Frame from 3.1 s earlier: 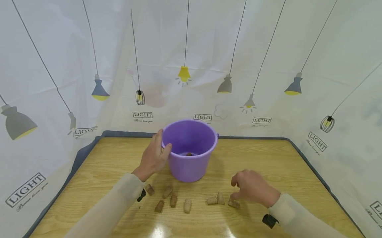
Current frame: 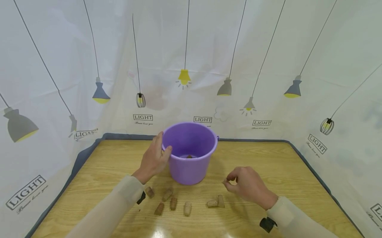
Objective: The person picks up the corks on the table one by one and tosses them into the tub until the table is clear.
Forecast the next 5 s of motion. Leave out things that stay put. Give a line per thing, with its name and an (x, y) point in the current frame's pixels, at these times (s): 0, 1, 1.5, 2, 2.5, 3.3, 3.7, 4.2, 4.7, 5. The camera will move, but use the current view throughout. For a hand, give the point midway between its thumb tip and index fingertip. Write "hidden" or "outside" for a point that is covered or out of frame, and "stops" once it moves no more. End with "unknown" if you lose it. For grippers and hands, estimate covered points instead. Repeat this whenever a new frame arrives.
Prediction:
tan cork: (226, 182) (221, 159) (220, 150) (215, 142) (210, 138) (203, 140) (201, 141) hidden hidden hidden
right hand: (224, 180) (221, 159) (220, 150) (214, 145) (210, 140) (203, 141) (201, 142) (202, 136) (205, 137) (207, 138)

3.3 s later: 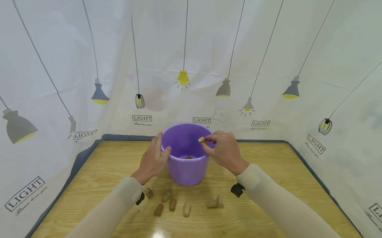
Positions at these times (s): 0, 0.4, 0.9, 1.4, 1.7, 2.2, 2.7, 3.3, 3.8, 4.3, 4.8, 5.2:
right hand: (202, 141) (200, 142) (201, 137) (204, 137) (206, 138) (210, 141) (213, 143) (217, 147) (218, 151) (219, 156) (219, 163) (219, 169)

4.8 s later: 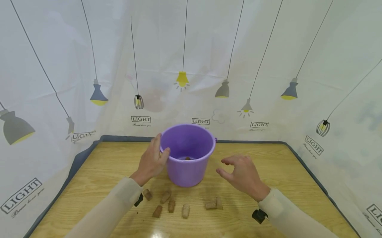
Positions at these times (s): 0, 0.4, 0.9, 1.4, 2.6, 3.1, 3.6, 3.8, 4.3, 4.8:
tan cork: (219, 203) (219, 203) (219, 203) (219, 203) (219, 202) (218, 200) (217, 190) (217, 185) (215, 173) (215, 165)
right hand: (218, 164) (218, 170) (217, 176) (218, 183) (218, 199) (219, 197) (217, 187) (215, 183) (214, 171) (215, 165)

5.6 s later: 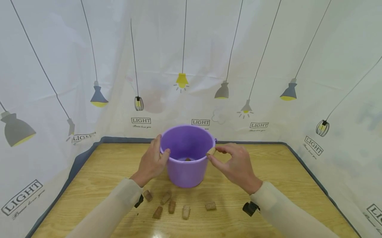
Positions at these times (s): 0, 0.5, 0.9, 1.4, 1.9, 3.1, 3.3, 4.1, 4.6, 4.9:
tan cork: (211, 151) (208, 147) (205, 145) (201, 145) (197, 147) hidden hidden hidden hidden hidden
right hand: (211, 152) (207, 148) (204, 146) (201, 145) (198, 146) (202, 146) (204, 147) (208, 152) (210, 160) (210, 164)

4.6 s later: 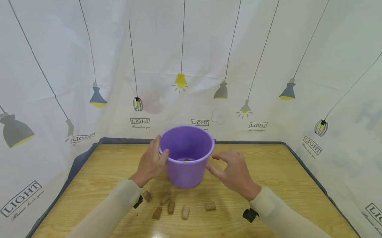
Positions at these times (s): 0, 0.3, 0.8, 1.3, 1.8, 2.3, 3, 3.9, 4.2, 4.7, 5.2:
right hand: (209, 160) (209, 164) (209, 168) (209, 173) (208, 181) (209, 188) (209, 197) (210, 201) (210, 203) (210, 202) (210, 196)

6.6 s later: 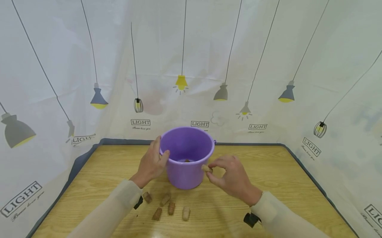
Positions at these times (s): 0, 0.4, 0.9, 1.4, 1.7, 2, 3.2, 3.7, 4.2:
tan cork: (207, 169) (206, 160) (203, 149) (200, 143) (199, 142) (197, 144) hidden hidden hidden
right hand: (207, 169) (206, 161) (204, 150) (201, 143) (200, 142) (198, 144) (199, 147) (201, 151) (203, 157)

